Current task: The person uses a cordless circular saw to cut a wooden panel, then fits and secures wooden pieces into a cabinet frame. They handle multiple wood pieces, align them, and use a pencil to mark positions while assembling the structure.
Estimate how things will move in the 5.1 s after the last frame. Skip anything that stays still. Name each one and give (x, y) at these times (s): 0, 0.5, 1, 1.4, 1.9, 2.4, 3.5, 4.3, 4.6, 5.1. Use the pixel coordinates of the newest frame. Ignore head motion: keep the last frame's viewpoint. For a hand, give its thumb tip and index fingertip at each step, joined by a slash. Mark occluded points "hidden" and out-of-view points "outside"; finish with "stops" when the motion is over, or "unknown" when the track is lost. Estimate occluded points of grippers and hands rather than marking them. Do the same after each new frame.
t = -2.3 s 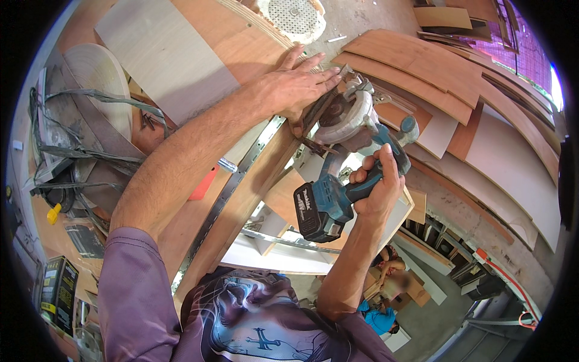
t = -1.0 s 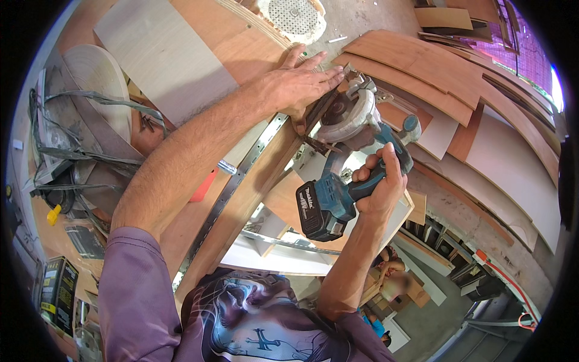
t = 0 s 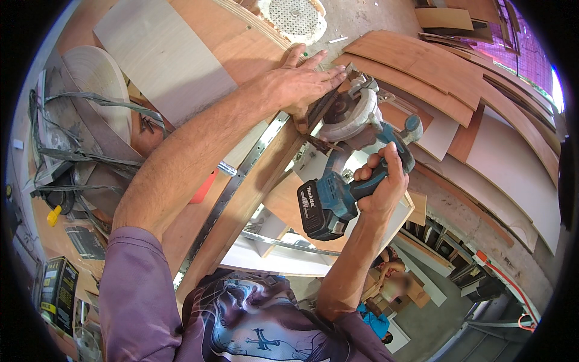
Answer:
teal cordless circular saw: (358, 151) (358, 149) (361, 146) (385, 111) (446, 187) (371, 264) (359, 260) (357, 264) (356, 271) (338, 273)

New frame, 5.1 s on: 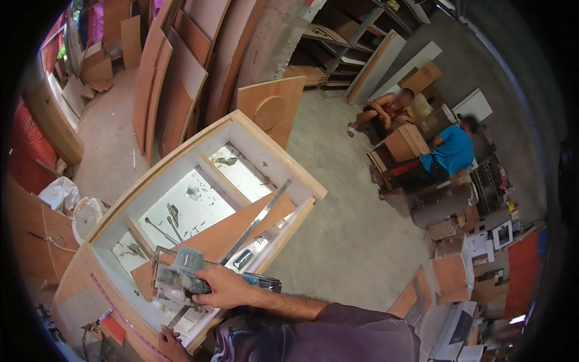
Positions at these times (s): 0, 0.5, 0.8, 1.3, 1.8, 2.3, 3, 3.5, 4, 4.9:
teal cordless circular saw: (188, 276) (232, 258) (245, 259) (249, 314) outside outside outside stops
left hand: (174, 330)/(166, 327) (222, 326)/(213, 324) (250, 342)/(250, 340) (312, 340)/(311, 338) (324, 322)/(323, 320) (326, 329)/(326, 327) (328, 328)/(327, 326) (310, 348)/(309, 346) (279, 324)/(277, 323) (234, 319)/(229, 319)
right hand: (198, 298)/(201, 284) (248, 268)/(243, 256) (260, 265)/(257, 255) (249, 316)/(247, 308) outside outside outside (247, 330)/(254, 325) (273, 272)/(269, 266) (265, 208)/(260, 205)

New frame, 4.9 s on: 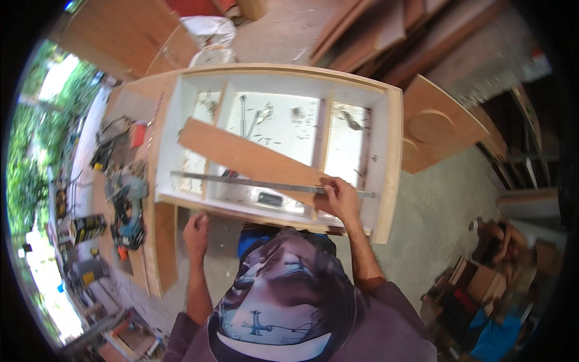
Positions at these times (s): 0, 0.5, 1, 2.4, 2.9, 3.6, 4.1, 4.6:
long plywood plank: (262, 165) (262, 165) (262, 165) (262, 165) (262, 165) (262, 165) (262, 165) (275, 175)
long silver metal strip: (273, 186) (266, 192) (278, 201) (300, 88) (299, 93) (291, 92) (287, 92) (299, 91)
left hand: (207, 219)/(205, 216) (201, 181)/(202, 188) (187, 179)/(190, 181) (203, 73)/(210, 63) (209, 75)/(214, 68) (211, 71)/(214, 68) (215, 76)/(220, 67) (215, 75)/(222, 63)
right hand: (328, 188)/(328, 181) (363, 191)/(369, 202) (373, 200)/(370, 203) (325, 73)/(327, 63) (322, 80)/(325, 73) (330, 81)/(328, 74) (327, 81)/(325, 72) (268, 142)/(268, 147)

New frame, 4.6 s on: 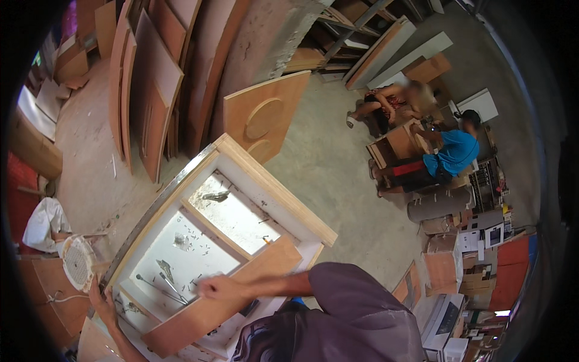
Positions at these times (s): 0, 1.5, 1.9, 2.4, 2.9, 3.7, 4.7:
long plywood plank: (231, 295) (159, 225) (155, 226) (144, 241) (134, 240) (119, 231) (154, 241)
long silver metal strip: (152, 210) hidden hidden hidden hidden (120, 261) (124, 247)
left hand: (106, 290)/(96, 276) (152, 267)/(127, 229) (152, 267)/(127, 229) (163, 263)/(140, 256) (146, 231)/(127, 237) (139, 227)/(123, 254) (138, 272)/(146, 255)
right hand: (202, 290)/(206, 293) (169, 214)/(167, 221) (176, 245)/(157, 222) (179, 223)/(142, 219) (182, 214)/(142, 212) (162, 188)/(145, 191) (150, 230)/(138, 213)

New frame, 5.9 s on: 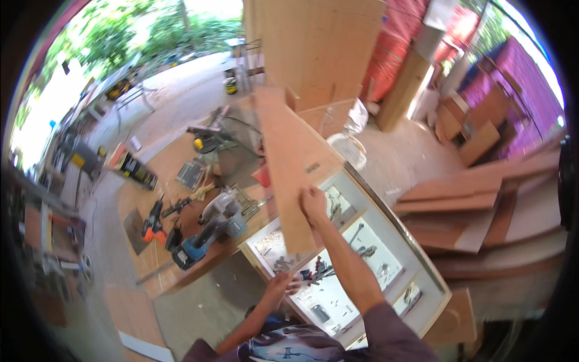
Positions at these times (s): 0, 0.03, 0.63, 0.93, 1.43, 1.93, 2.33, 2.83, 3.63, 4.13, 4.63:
long plywood plank: (288, 170) (280, 164) (248, 149) stops
long silver metal strip: (398, 222) (398, 222) (399, 227) (397, 232) (366, 264) (353, 278) stops
left hand: (292, 267)/(294, 266) (288, 277)/(291, 276) (266, 289)/(266, 285) (267, 283)/(265, 280) (274, 300)/(273, 294) (255, 295)/(255, 290) (228, 288)/(231, 279) (220, 209)/(209, 188) (216, 210)/(206, 185) (216, 216)/(209, 198) (217, 217)/(208, 198)
right hand: (306, 196)/(305, 202) (296, 186)/(296, 191) (353, 198)/(364, 186) (405, 244)/(410, 238) (373, 273)/(372, 276) (348, 298)/(365, 287) (292, 311)/(308, 301) (297, 339)/(315, 338) outside outside outside

